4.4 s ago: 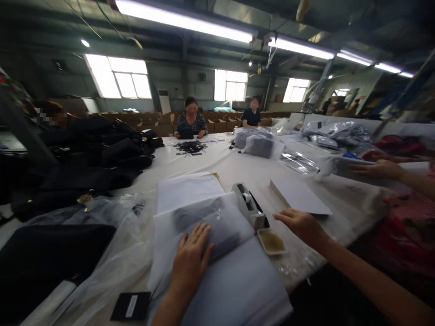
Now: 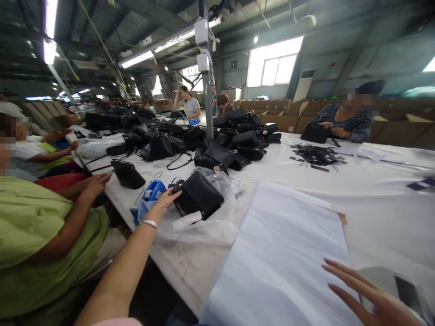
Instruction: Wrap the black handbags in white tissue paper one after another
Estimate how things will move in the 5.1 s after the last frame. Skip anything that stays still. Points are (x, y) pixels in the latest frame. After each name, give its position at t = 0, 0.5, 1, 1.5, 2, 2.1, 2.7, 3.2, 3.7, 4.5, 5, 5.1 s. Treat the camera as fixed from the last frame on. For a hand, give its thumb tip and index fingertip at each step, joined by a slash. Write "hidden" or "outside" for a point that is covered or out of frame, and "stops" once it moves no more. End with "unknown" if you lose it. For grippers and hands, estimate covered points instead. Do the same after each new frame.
black handbag with hang tag: (199, 195) (219, 201) (251, 235) (290, 263) (293, 264) (290, 263) (288, 260) (293, 260) (290, 262) (288, 262) (292, 258) (294, 259)
white tissue paper sheet: (282, 258) (282, 258) (282, 258) (282, 258) (282, 258) (282, 258) (282, 258) (282, 258) (282, 258) (289, 215) (289, 209) (290, 208)
left hand: (185, 189)/(181, 189) (213, 205)/(210, 190) (263, 290)/(282, 282) (243, 240)/(265, 275) (231, 259)/(246, 243) (234, 258)/(247, 243) (235, 251)/(247, 243) (277, 289)/(288, 267) (267, 281)/(285, 267) (266, 271)/(279, 264) (265, 262)/(279, 254) (264, 237)/(277, 224)
right hand: (327, 290)/(317, 267) (256, 252)/(252, 236) (268, 240)/(259, 250) (334, 279)/(311, 273) (328, 276)/(308, 269) (326, 274)/(312, 263) (325, 279)/(332, 267) outside outside (317, 215)/(324, 211) (323, 207)/(321, 206) (325, 209)/(324, 207)

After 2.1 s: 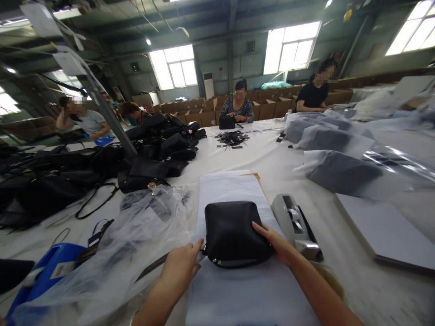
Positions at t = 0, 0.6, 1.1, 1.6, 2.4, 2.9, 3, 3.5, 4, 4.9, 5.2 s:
white tissue paper sheet: (238, 290) (238, 290) (238, 290) (238, 290) (229, 196) (225, 193) (224, 192) (230, 207) (233, 218) (237, 266) (236, 274)
left hand: (194, 267)/(202, 242) (195, 258)/(203, 241) (234, 261)/(234, 237) (227, 261)/(233, 239) (225, 253)/(230, 239) (220, 246)/(226, 232) (212, 227)/(215, 210) (219, 205)/(224, 208) (228, 240)/(231, 239) (232, 258)/(237, 240) (233, 257)/(237, 240)
right hand: (253, 224)/(247, 221) (256, 226)/(258, 215) (323, 281)/(315, 270) (315, 292)/(317, 275) (242, 183)/(246, 178) (242, 177)/(241, 176) (242, 178)/(241, 177) (263, 222)/(262, 205) (255, 237)/(240, 231) outside/(256, 307) (260, 317)/(259, 317)

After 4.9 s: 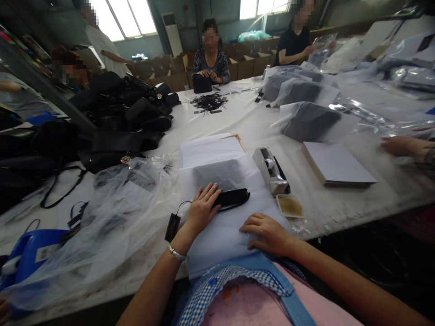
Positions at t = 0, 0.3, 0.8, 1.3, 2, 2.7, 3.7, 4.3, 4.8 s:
white tissue paper sheet: (224, 213) (224, 218) (225, 190) (219, 185) (221, 186) (222, 184) stops
strip of clear tape: hidden hidden hidden hidden hidden hidden (281, 188) (286, 181) (229, 165)
left hand: (219, 205)/(222, 190) (219, 204)/(222, 191) (228, 201)/(223, 187) (212, 193)/(216, 187) (205, 178)/(207, 176) (218, 189)/(218, 174) stops
right hand: (246, 249)/(240, 232) (244, 237)/(243, 238) (236, 195)/(235, 198) (229, 194)/(226, 178) (227, 174)/(228, 174) (236, 163)/(232, 158) (290, 185)/(285, 187) (301, 184)/(288, 183) (233, 169)/(236, 168)

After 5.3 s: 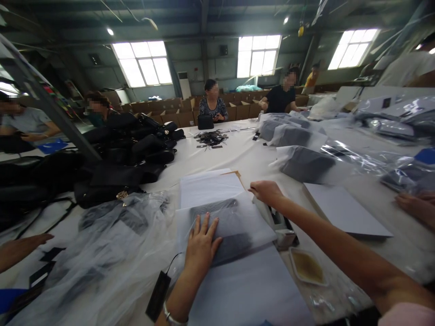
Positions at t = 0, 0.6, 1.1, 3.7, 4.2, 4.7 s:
black handbag with hang tag: (220, 232) (217, 227) (215, 224) (222, 214) (215, 212) (214, 193)
white tissue paper sheet: (226, 230) (223, 226) (221, 224) (222, 213) (218, 210) (214, 191)
strip of clear tape: hidden (281, 220) (293, 244) hidden (228, 200) hidden
right hand: (249, 190)/(252, 190) (282, 220)/(280, 226) (297, 244)/(290, 249) unknown

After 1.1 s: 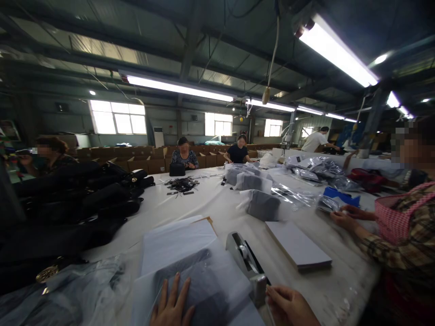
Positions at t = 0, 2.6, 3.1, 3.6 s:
black handbag with hang tag: (187, 288) (195, 273) (187, 269) (186, 244)
white tissue paper sheet: (194, 286) (195, 271) (190, 266) (186, 241)
strip of clear tape: (266, 290) hidden (201, 251) hidden
left hand: (186, 304)/(188, 279) (185, 277)/(187, 258) (165, 273)/(170, 255) (162, 247)/(141, 240)

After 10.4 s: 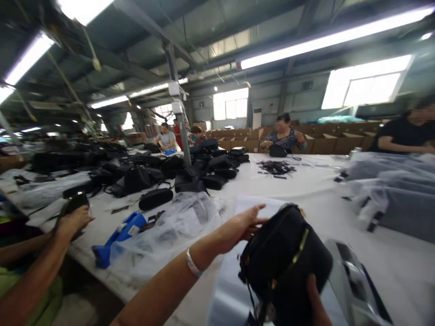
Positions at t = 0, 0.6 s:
black handbag with gold zipper: (285, 263) (290, 282)
left hand: (258, 209)/(265, 206) (255, 291)/(254, 260)
right hand: (281, 273)/(272, 259) (313, 295)/(283, 276)

